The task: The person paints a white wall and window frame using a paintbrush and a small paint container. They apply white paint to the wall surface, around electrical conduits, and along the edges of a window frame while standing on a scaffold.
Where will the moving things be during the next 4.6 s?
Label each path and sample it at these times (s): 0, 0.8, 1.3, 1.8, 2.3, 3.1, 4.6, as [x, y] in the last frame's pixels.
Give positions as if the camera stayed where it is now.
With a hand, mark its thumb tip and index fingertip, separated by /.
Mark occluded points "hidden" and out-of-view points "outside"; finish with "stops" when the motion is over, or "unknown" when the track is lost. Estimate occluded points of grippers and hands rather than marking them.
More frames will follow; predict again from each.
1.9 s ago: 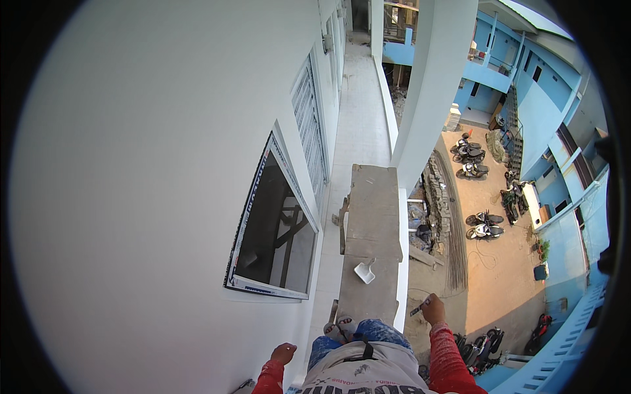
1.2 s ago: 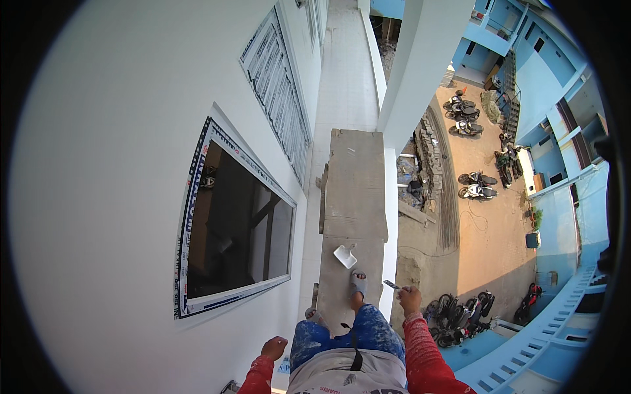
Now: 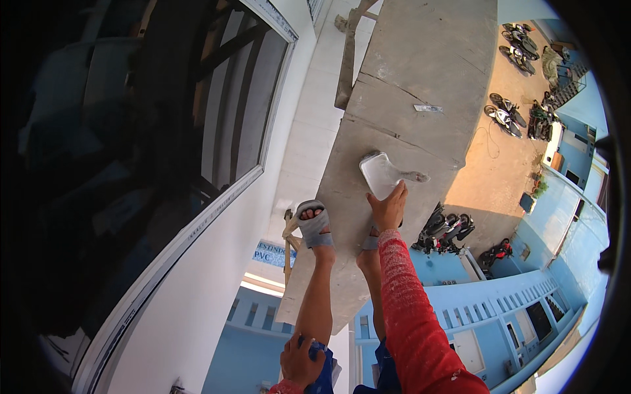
small white plastic paint container: [381, 175] [405, 288] hidden hidden hidden hidden hidden
paint-covered wide paintbrush: [402, 174] [435, 279] hidden hidden hidden hidden hidden
left hand: [321, 353]/[312, 340] [332, 339]/[321, 321] unknown
right hand: [372, 196]/[403, 181] [395, 283]/[425, 243] unknown

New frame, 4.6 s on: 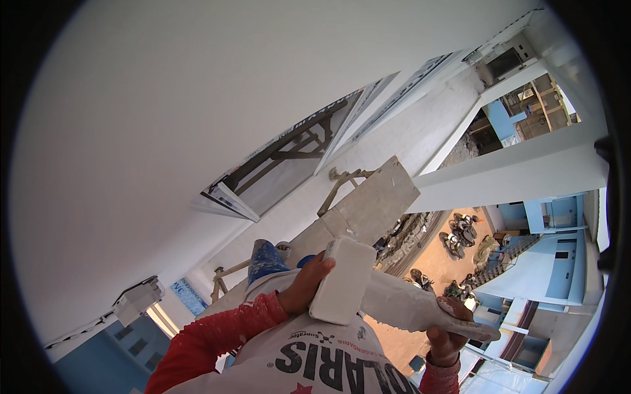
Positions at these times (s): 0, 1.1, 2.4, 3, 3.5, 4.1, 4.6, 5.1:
small white plastic paint container: [342, 281] [337, 274] [329, 270] [329, 269] [317, 273] [265, 305] [203, 352] [162, 371]
paint-covered wide paintbrush: [429, 312] [389, 297] [406, 314] [416, 310] [402, 251] [294, 279] [141, 376] hidden
left hand: [330, 257]/[345, 258] [325, 250]/[341, 249] [314, 249]/[336, 252] [310, 250]/[334, 243] [294, 260]/[321, 245] [233, 314]/[256, 284] [180, 360]/[184, 334] [163, 385]/[159, 362]
right hand: [425, 332]/[444, 304] [383, 313]/[390, 300] [403, 332]/[412, 323] [432, 327]/[433, 301] [453, 257]/[425, 246] [290, 272]/[274, 244] [133, 374]/[123, 358] unknown

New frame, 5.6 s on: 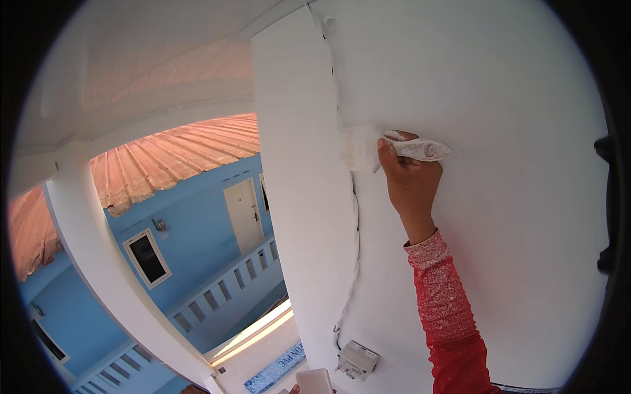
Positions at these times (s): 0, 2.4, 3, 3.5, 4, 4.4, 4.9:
small white plastic paint container: [314, 383] hidden hidden [294, 359] [299, 378] [301, 386] outside
paint-covered wide paintbrush: [387, 149] [359, 22] outside [370, 51] [383, 157] [382, 204] [381, 228]
right hand: [385, 147]/[388, 147] [352, 13]/[367, 29] outside [364, 42]/[373, 52] [374, 154]/[381, 148] [377, 206]/[385, 200] [375, 229]/[384, 221]

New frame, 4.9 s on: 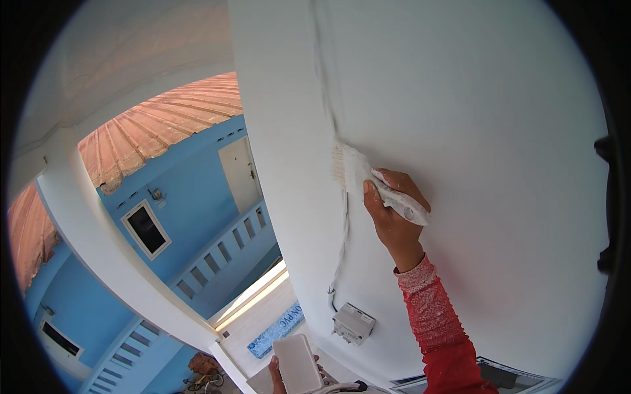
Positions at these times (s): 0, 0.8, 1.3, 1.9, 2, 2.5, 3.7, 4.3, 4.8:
small white plastic paint container: [297, 363] [295, 368] [297, 370] [292, 374] [289, 372] [279, 370] [269, 370] [283, 364] [307, 363]
paint-covered wide paintbrush: [375, 184] [381, 212] [374, 243] [356, 282] [363, 275] [352, 297] [341, 315] [355, 326] [383, 336]
left hand: [271, 356]/[311, 353] [269, 360]/[304, 351] [268, 362]/[303, 352] [262, 365]/[300, 356] [258, 363]/[296, 354] [247, 359]/[287, 351] [236, 356]/[279, 353] [256, 348]/[293, 348] [314, 338]/[345, 338]
right hand: [368, 185]/[378, 176] [374, 217]/[382, 210] [370, 252]/[379, 241] [355, 283]/[361, 272] [361, 284]/[368, 272] [352, 304]/[358, 293] [339, 319]/[346, 311] [368, 326]/[365, 322] [395, 345]/[390, 335]

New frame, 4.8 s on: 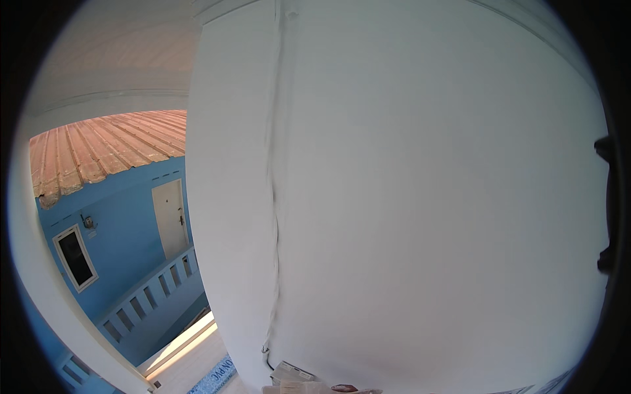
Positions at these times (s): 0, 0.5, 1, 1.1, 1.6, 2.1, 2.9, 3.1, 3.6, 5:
small white plastic paint container: outside outside outside outside [247, 377] [235, 360] [235, 363] [233, 365] hidden [211, 383]
paint-covered wide paintbrush: [325, 390] outside outside [380, 382] [320, 34] [291, 157] outside [299, 99] [290, 207] [286, 319]
left hand: outside/[285, 393] outside outside outside [230, 380]/[256, 380] [215, 366]/[240, 368] [216, 370]/[242, 373] [215, 371]/[241, 375] unknown
right hand: outside/[332, 388] outside outside outside/[378, 373] [322, 43]/[311, 23] [300, 156]/[283, 140] outside [309, 95]/[296, 91] [280, 224]/[286, 211] [278, 318]/[289, 315]

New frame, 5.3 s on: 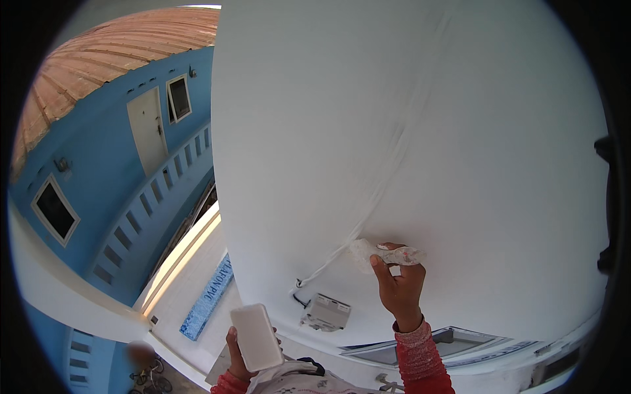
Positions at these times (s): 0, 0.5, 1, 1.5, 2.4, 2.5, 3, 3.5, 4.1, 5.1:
small white plastic paint container: [256, 337] [258, 338] [253, 342] [247, 344] [255, 304] [255, 304] hidden hidden [271, 340] [344, 341]
paint-covered wide paintbrush: [382, 254] [467, 190] [330, 293] [312, 302] hidden hidden hidden hidden [507, 266] [419, 346]
left hand: [227, 327]/[266, 325] [228, 327]/[268, 324] [224, 331]/[266, 332] [219, 334]/[252, 327] [236, 318]/[263, 310] [234, 318]/[261, 310] [238, 321]/[260, 311] [237, 326]/[259, 316] [246, 331]/[280, 328] [334, 313]/[352, 329]
right hand: [372, 256]/[380, 249] [456, 187]/[459, 167] [326, 303]/[321, 300] [314, 311]/[307, 304] unknown

